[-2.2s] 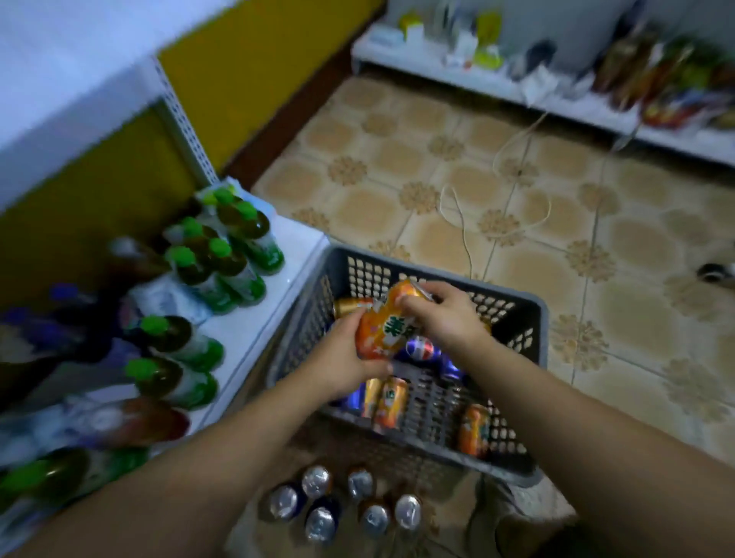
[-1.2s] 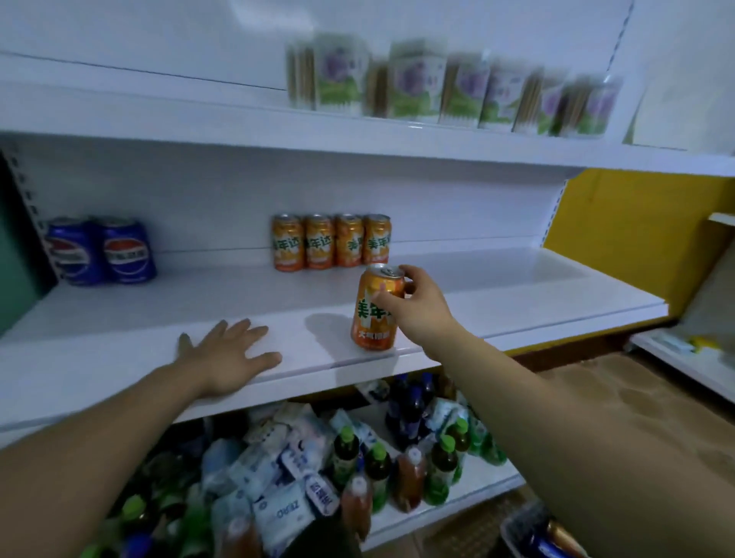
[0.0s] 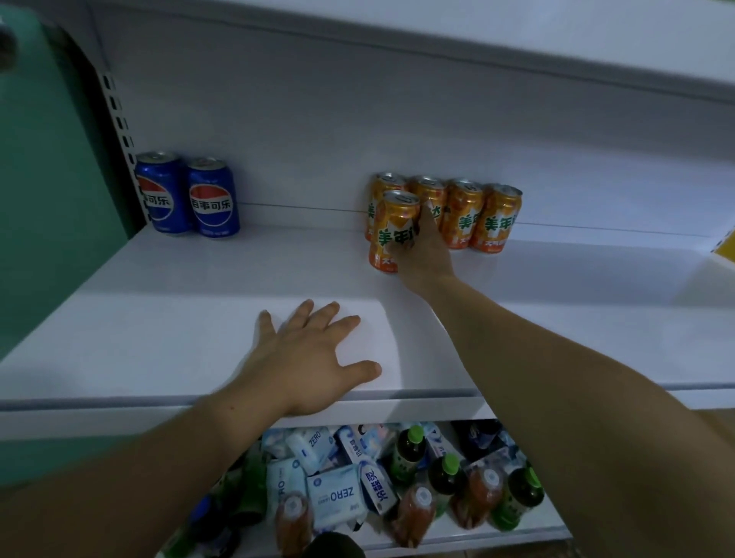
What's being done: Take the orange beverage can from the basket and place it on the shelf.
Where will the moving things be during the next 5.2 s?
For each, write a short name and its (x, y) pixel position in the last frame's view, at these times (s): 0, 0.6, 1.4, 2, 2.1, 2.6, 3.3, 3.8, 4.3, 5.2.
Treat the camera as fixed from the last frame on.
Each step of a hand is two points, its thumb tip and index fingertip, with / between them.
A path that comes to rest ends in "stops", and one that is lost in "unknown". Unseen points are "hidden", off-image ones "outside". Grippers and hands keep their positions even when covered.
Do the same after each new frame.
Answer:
orange Mirinda can: outside outside outside outside outside outside outside (499, 320) (440, 254) (438, 236)
left hand: (378, 359)/(357, 307) (390, 359)/(368, 312) outside outside outside outside outside (385, 356)/(361, 312) stops
right hand: (392, 242)/(416, 203) (527, 312)/(554, 286) outside outside outside outside outside (492, 315)/(527, 260) (435, 253)/(462, 212) (480, 275)/(499, 251)

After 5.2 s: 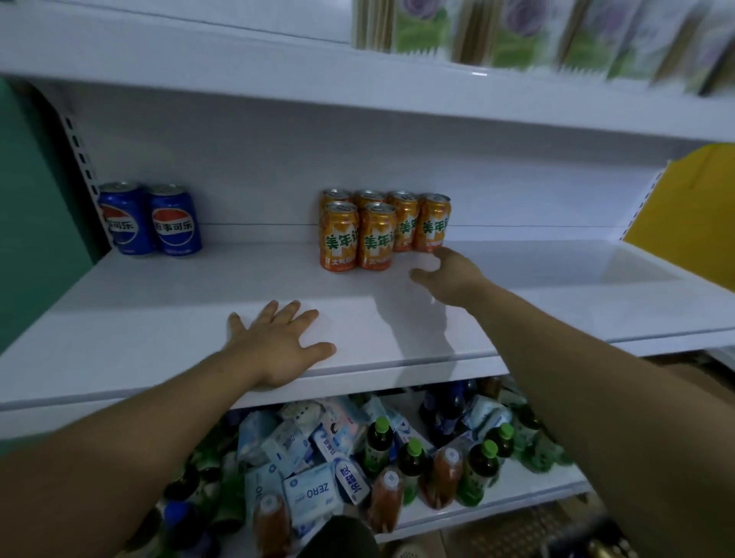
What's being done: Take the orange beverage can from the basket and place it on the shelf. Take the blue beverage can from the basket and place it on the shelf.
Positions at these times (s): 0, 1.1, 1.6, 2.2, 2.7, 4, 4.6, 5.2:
blue Pepsi can: outside outside outside outside (677, 478) (230, 252) (229, 223) (219, 224)
left hand: (333, 343)/(314, 306) outside outside outside (710, 544)/(685, 462) (160, 351)/(147, 311) (155, 349)/(143, 308) (175, 352)/(151, 317)
right hand: (409, 268)/(426, 248) outside outside outside (725, 476)/outside (191, 253)/(224, 208) (197, 227)/(230, 197) (314, 269)/(331, 247)

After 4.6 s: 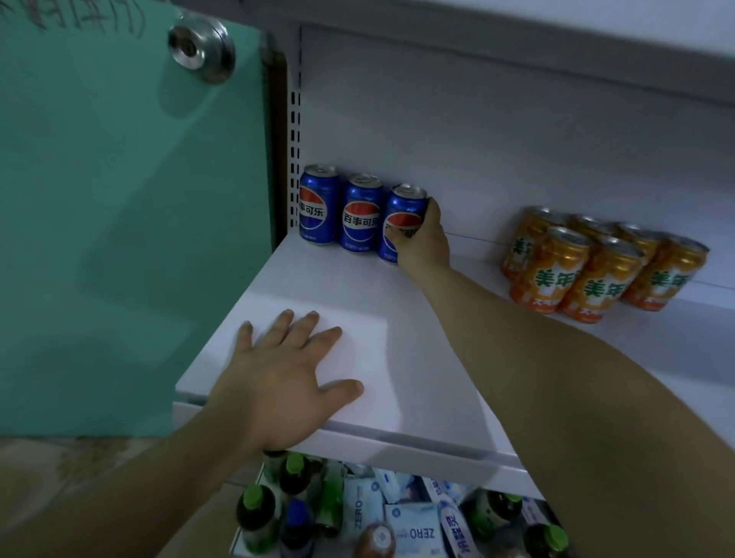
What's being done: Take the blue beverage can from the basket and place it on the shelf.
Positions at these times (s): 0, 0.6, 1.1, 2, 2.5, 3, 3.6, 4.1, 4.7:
orange Mirinda can: outside outside outside outside outside outside outside outside (668, 306)
left hand: (358, 373)/(338, 313) (379, 384)/(341, 324) outside outside outside outside outside (621, 451)/(577, 378) (651, 467)/(580, 375)
right hand: (388, 227)/(424, 198) (583, 331)/(590, 299) outside outside outside outside outside (731, 390)/outside (658, 302)/(681, 275)

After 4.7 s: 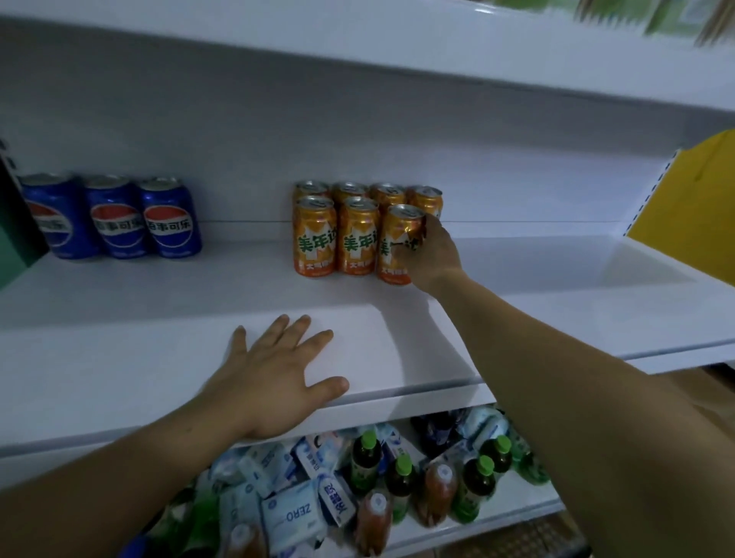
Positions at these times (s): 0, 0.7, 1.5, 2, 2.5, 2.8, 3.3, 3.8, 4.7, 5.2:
orange Mirinda can: outside outside outside outside outside outside outside (584, 423) (439, 266) (439, 240)
left hand: (344, 378)/(330, 320) (343, 371)/(326, 322) outside outside outside outside outside (540, 443)/(507, 368) (294, 370)/(275, 321) (292, 376)/(276, 317)
right hand: (396, 243)/(414, 217) (491, 303)/(529, 266) outside outside outside outside outside (573, 380)/(613, 332) (436, 259)/(457, 220) (435, 236)/(457, 213)

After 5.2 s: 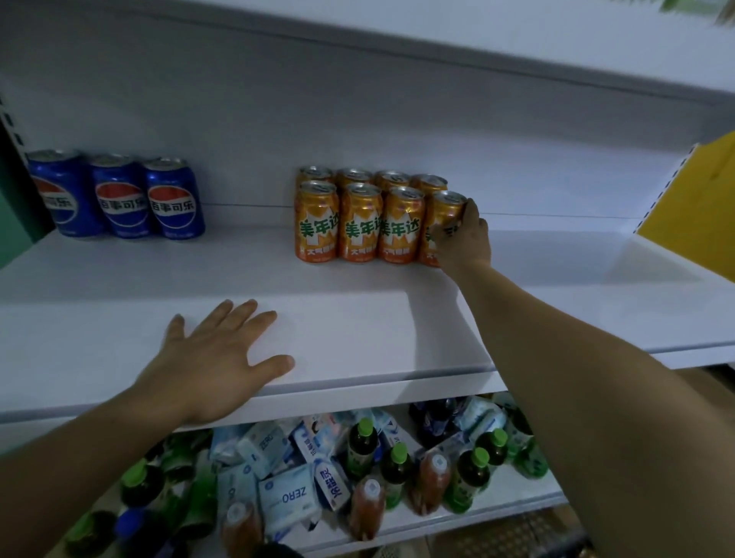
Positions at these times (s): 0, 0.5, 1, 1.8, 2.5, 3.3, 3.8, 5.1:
blue Pepsi can: outside outside outside outside outside (517, 323) (287, 285) (211, 204)
left hand: (287, 355)/(276, 300) (308, 355)/(279, 306) outside outside outside (553, 347)/(549, 270) (310, 296)/(287, 222) (213, 208)/(196, 156)
right hand: (439, 225)/(462, 203) (475, 282)/(511, 255) outside outside outside (514, 398)/(554, 327) (350, 337)/(386, 315) (283, 343)/(320, 307)

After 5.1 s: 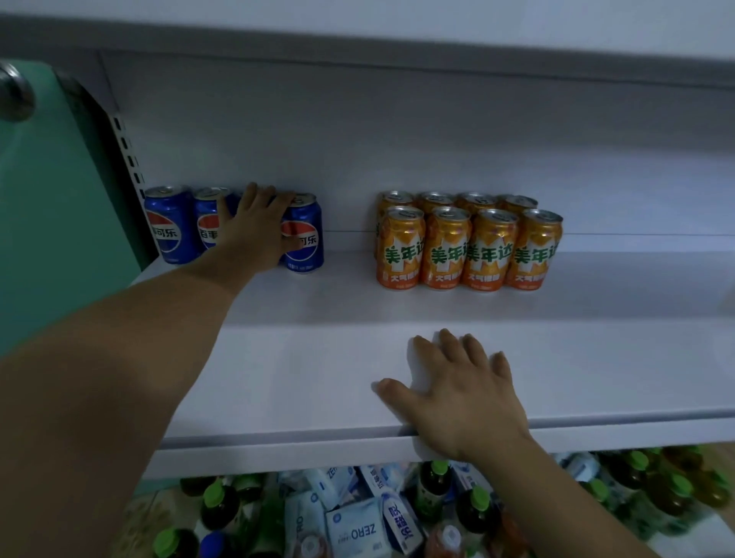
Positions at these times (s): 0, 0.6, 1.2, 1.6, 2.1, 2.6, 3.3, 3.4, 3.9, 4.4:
left hand: (300, 236)/(286, 187) (309, 237)/(287, 183) outside outside outside outside outside outside outside outside
right hand: (383, 379)/(412, 338) (384, 376)/(412, 339) outside unknown

